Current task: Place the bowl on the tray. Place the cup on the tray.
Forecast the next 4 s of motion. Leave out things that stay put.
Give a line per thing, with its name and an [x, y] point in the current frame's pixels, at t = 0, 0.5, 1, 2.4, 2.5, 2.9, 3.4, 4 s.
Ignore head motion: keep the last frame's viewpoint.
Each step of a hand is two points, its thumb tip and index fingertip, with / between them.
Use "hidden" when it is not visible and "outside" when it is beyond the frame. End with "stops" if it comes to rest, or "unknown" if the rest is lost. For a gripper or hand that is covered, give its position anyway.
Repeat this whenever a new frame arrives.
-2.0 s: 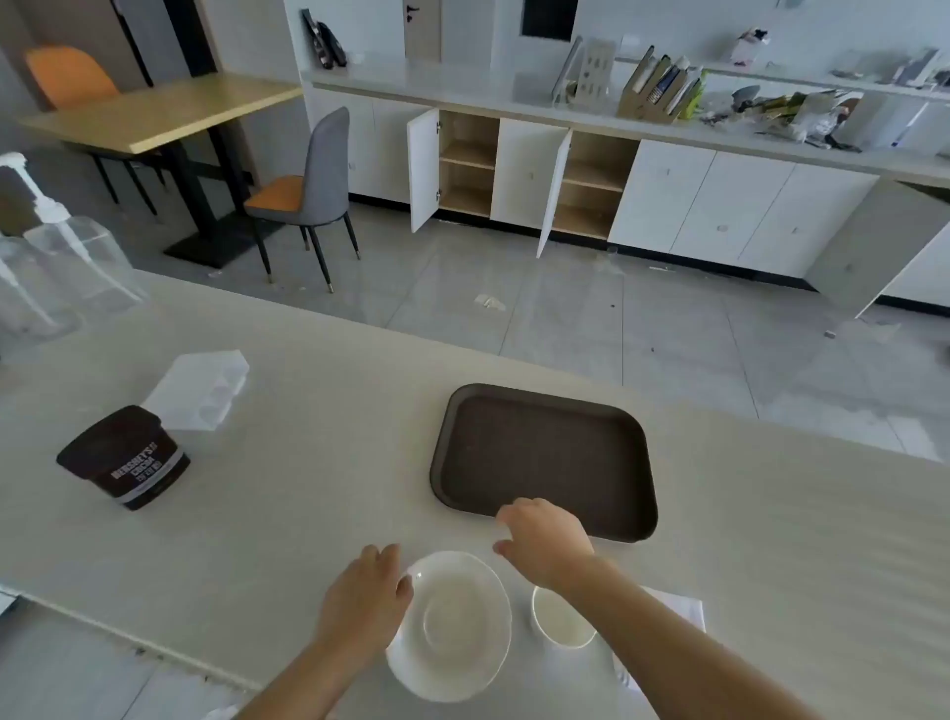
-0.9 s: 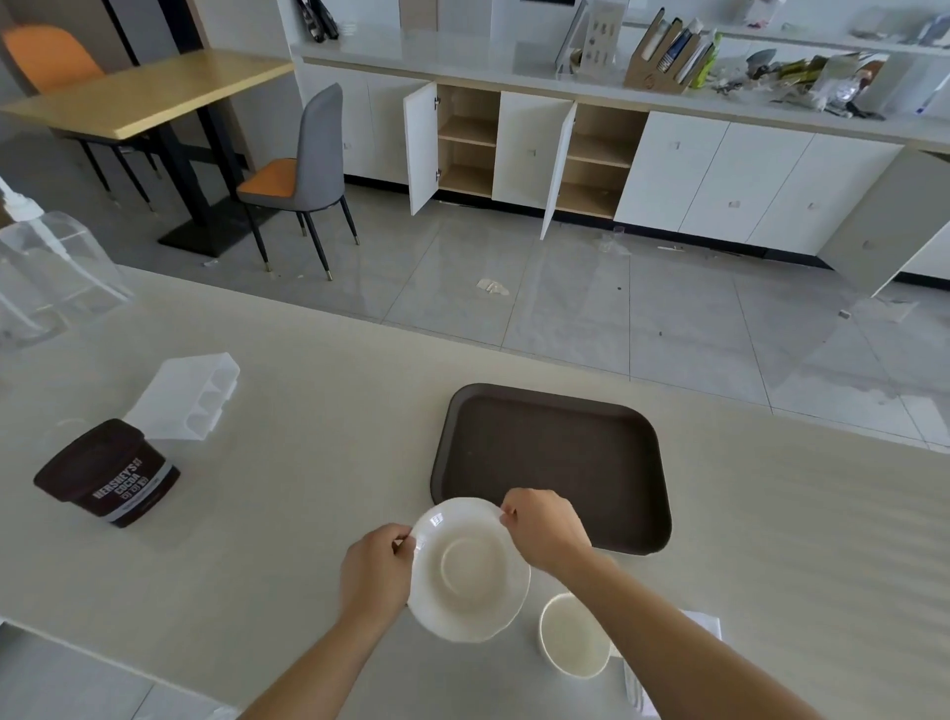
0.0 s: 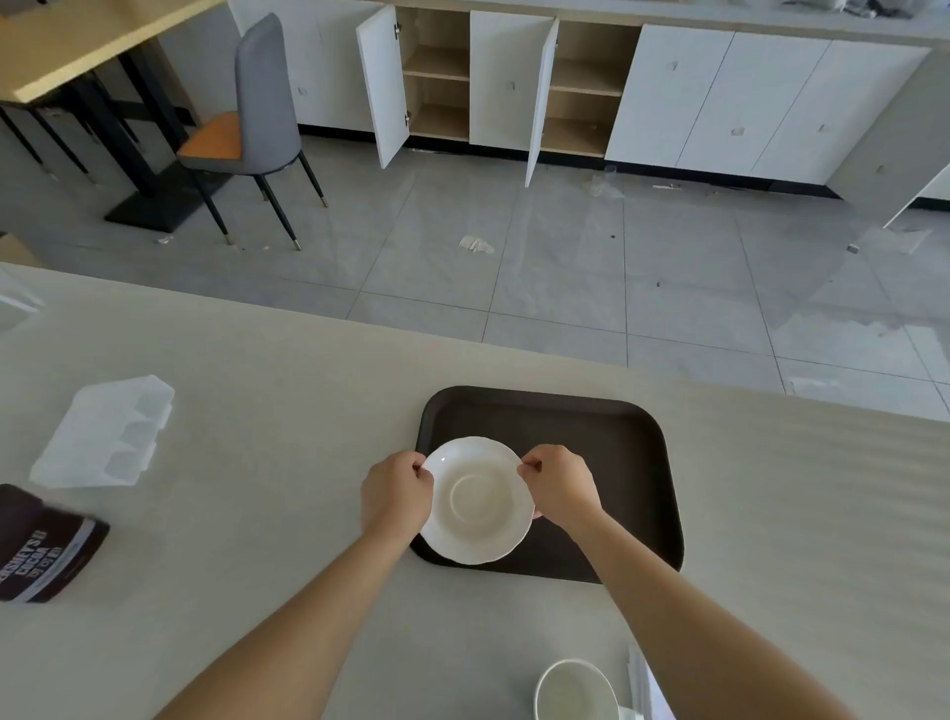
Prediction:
white cup with handle: [576, 695] [576, 695] [576, 695] [560, 690] [558, 673] [577, 536] [565, 510] [568, 512]
left hand: [409, 482]/[415, 490] [414, 485]/[422, 494] [425, 485]/[420, 459] [388, 570]/[370, 531] stops
right hand: [532, 465]/[521, 476] [527, 463]/[516, 476] [524, 466]/[515, 472] outside/[603, 706] [605, 703]/[601, 681] [619, 563]/[609, 555] [605, 532]/[598, 517] [613, 529]/[620, 496]

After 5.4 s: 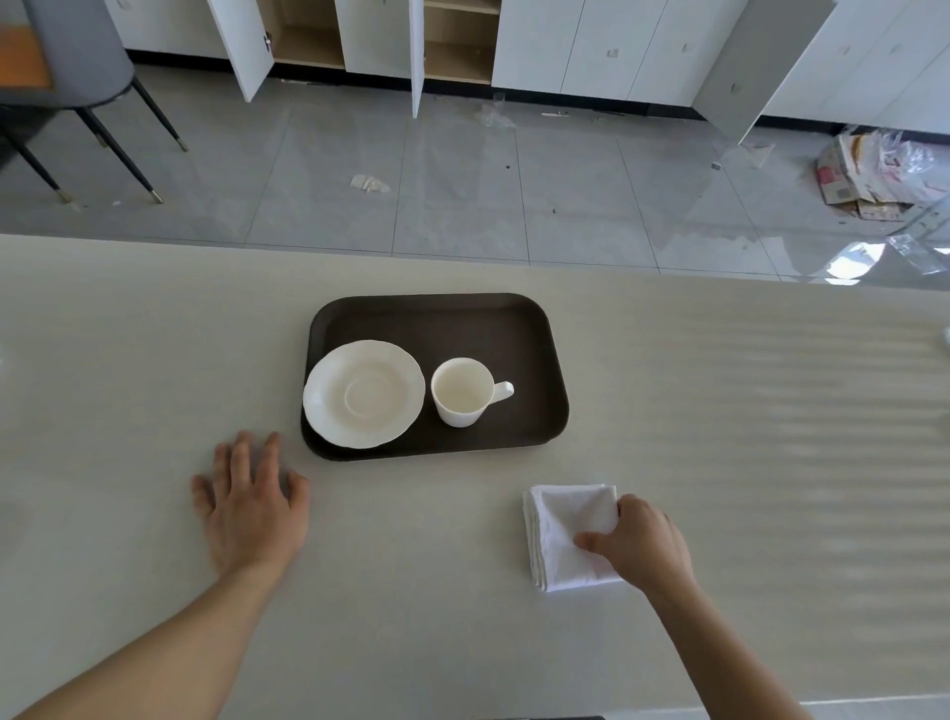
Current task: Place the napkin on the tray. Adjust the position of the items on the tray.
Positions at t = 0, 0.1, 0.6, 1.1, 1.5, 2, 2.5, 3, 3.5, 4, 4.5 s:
white shallow bowl: [364, 393] [364, 393] [364, 393] [364, 393] [364, 393] [364, 393] [364, 393] [364, 393] [364, 393] [367, 395] [362, 361]
folded white napkin: [574, 536] [572, 538] [592, 471] [564, 379] [551, 384] [555, 393] [534, 397] stops
right hand: [580, 534]/[611, 527] [578, 535]/[604, 528] [601, 464]/[624, 446] [574, 392]/[584, 384] [565, 392]/[572, 400] [560, 419]/[566, 431] [563, 442]/[563, 450] [510, 360]/[512, 367] [412, 336]/[419, 340] [406, 349]/[406, 354] [412, 330]/[408, 334]

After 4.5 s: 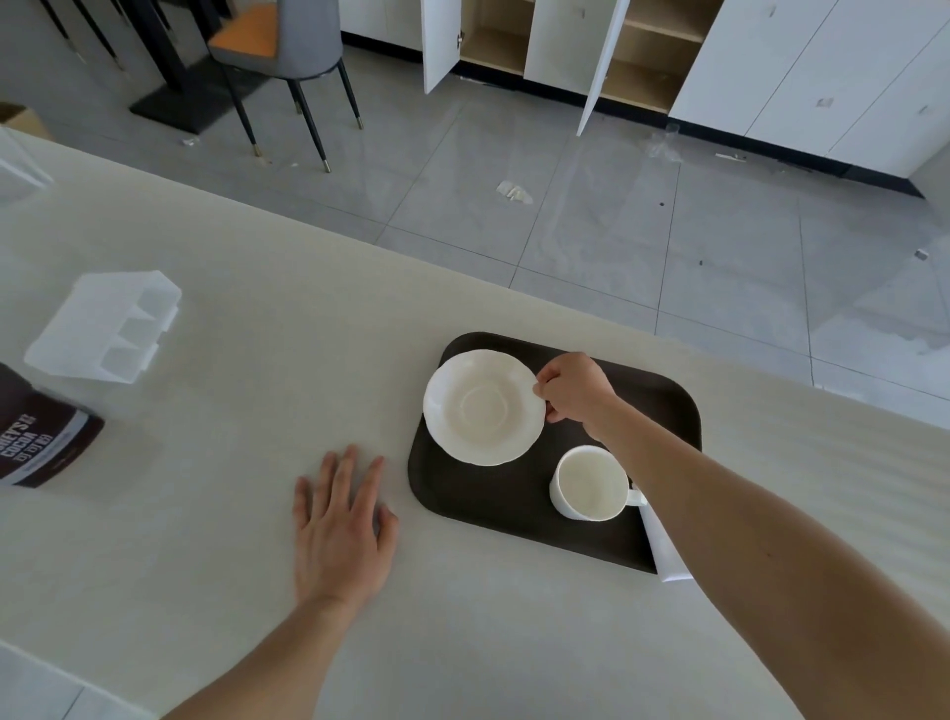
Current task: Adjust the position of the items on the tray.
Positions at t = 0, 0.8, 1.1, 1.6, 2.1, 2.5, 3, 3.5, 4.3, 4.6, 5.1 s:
white shallow bowl: [484, 407] [489, 381] stops
white cup with handle: [589, 484] [589, 484] [589, 484] [589, 484] [589, 483] [591, 428] [595, 391] [591, 386] stops
right hand: [543, 388]/[538, 390] [553, 382]/[545, 380] [544, 378]/[546, 379] [644, 425]/[620, 422] [624, 495]/[623, 495] [629, 445]/[624, 447] [608, 416]/[615, 434] [582, 410]/[588, 433] [571, 411]/[581, 428] [570, 412]/[582, 429] [638, 446]/[643, 453]

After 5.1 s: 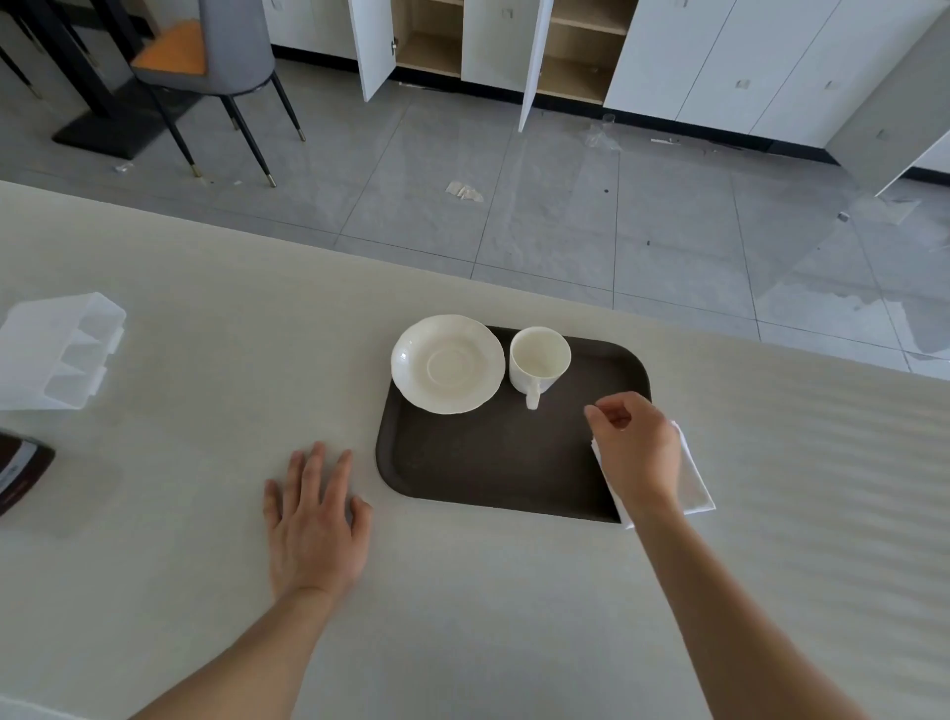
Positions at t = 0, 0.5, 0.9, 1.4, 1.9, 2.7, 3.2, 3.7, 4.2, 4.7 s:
folded white napkin: [661, 475] [655, 478] [639, 462] [615, 443] [627, 443] [629, 423] [624, 396] [621, 380] [617, 377] [614, 374]
left hand: [349, 503]/[340, 462] [349, 503]/[341, 460] [351, 504]/[342, 461] [353, 504]/[343, 462] [511, 485]/[508, 468] [562, 476]/[568, 471] [555, 463]/[570, 452] [576, 429]/[583, 420] [598, 439]/[590, 425] [617, 414]/[607, 369]
right hand: [590, 406]/[596, 412] [674, 457]/[703, 446] [657, 451]/[662, 442] [635, 451]/[656, 430] [640, 482]/[646, 450] [657, 487]/[656, 475] [645, 452]/[650, 446] [641, 434]/[644, 427] [640, 430]/[642, 421] [640, 392]/[636, 355]

